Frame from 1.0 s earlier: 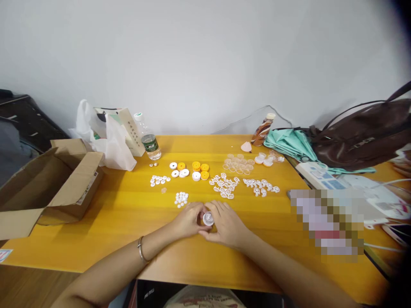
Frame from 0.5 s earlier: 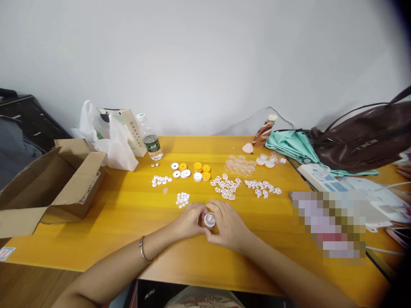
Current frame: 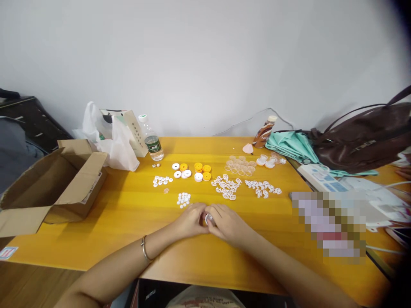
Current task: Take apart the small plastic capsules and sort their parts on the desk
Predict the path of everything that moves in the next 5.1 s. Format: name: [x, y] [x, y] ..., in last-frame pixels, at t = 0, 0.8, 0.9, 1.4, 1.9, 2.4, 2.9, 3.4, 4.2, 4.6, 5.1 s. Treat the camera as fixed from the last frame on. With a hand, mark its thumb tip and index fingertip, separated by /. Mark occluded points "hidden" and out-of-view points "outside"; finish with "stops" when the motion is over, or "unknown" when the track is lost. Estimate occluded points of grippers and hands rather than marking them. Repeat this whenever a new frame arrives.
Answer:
clear plastic capsule lid: [209, 217] [260, 169] [258, 168] hidden hidden hidden hidden hidden hidden hidden hidden
small white slotted insert: [208, 218] [211, 220] [211, 219] [210, 220] [212, 219] [211, 221] [211, 221] [207, 213] [213, 207] [210, 205] [212, 209]
left hand: [210, 226]/[205, 220] [212, 228]/[208, 219] [212, 228]/[208, 219] [213, 229]/[209, 219] [212, 230]/[212, 217] [213, 228]/[217, 221] [209, 225]/[216, 221] [209, 219]/[207, 211] [213, 213]/[215, 203] [209, 212]/[213, 202] [208, 215]/[215, 206]
right hand: [210, 221]/[207, 218] [258, 170]/[262, 166] [257, 171]/[260, 165] [228, 202]/[228, 192] [212, 228]/[211, 215] [212, 228]/[212, 218] [210, 231]/[208, 222] [212, 235]/[208, 216] [216, 207]/[210, 209] [215, 208]/[211, 206] [215, 210]/[210, 209]

